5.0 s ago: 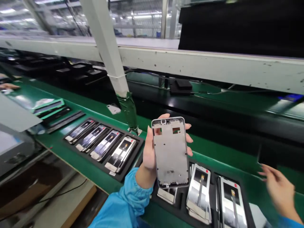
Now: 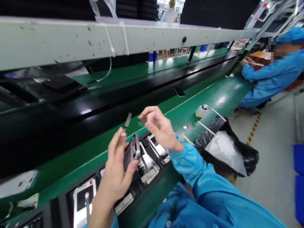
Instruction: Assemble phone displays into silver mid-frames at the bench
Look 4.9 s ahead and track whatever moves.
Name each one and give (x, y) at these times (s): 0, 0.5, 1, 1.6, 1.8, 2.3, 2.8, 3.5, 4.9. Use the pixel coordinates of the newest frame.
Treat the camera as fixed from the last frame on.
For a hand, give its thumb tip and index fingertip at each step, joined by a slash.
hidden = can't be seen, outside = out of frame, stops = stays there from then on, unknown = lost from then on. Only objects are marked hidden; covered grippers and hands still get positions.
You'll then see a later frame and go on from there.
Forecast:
silver phone mid-frame: (131, 155) (125, 149) (119, 163) (111, 182) (91, 181) (81, 179) (71, 186) (70, 186) (106, 165)
phone display panel: (136, 144) (111, 128) (113, 132) (116, 136) (147, 135) (153, 138) (151, 144) (128, 168) (111, 158)
clear film with red tab: hidden (186, 126) (185, 126) (184, 134) stops
left hand: (130, 159)/(122, 134) (124, 158)/(113, 132) unknown
right hand: (148, 121)/(150, 126) (182, 123)/(190, 127) (184, 123)/(190, 126) (128, 154)/(136, 161) (150, 142)/(144, 142) (160, 141)/(146, 142) (157, 154)/(146, 149) (141, 186)/(124, 166) (121, 182)/(114, 158)

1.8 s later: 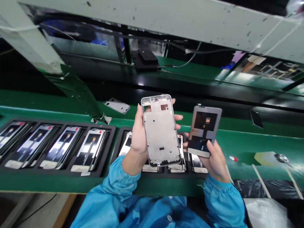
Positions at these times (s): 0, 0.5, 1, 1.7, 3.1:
silver phone mid-frame: (161, 130) (153, 124) (152, 123) (160, 123) (178, 128)
phone display panel: (204, 131) (210, 137) (205, 140) (183, 142) (184, 126)
left hand: (140, 100)/(173, 100) (129, 99)/(157, 92) (124, 97)/(158, 96) (146, 103)/(156, 91) (182, 135)/(183, 111)
right hand: (205, 138)/(194, 133) (219, 145)/(198, 135) (209, 153)/(194, 140) (185, 163)/(183, 138) (170, 147)/(182, 127)

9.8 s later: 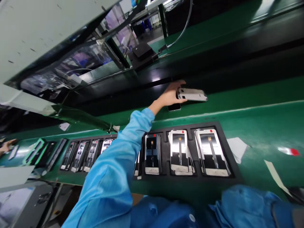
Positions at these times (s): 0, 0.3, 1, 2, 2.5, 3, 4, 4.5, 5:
silver phone mid-frame: (192, 95) (142, 102) (132, 134) (113, 166) (127, 159) (129, 167) hidden hidden hidden
phone display panel: (211, 152) (211, 152) (213, 150) (98, 142) (102, 137) (120, 140) hidden hidden hidden
clear film with red tab: (211, 131) (211, 131) hidden (153, 111) (153, 116) (152, 122) (289, 145) stops
left hand: (185, 101)/(184, 83) (105, 95)/(115, 85) (108, 116)/(127, 106) (86, 145)/(139, 129) (116, 172)/(134, 131) (103, 157)/(148, 133) unknown

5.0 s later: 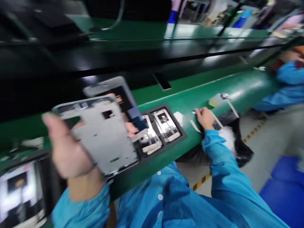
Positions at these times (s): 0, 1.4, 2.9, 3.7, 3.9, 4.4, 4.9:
silver phone mid-frame: hidden (82, 135) (45, 155) (63, 160) (100, 147) (99, 148) (100, 170)
phone display panel: hidden (153, 108) (131, 142) (125, 132) (118, 127) (104, 142) (102, 167)
right hand: (194, 109)/(199, 114) (160, 110)/(146, 114) (146, 166)/(131, 140) (133, 166)/(122, 128) (125, 168)/(116, 123) (121, 171)/(112, 135) (131, 142)/(121, 105)

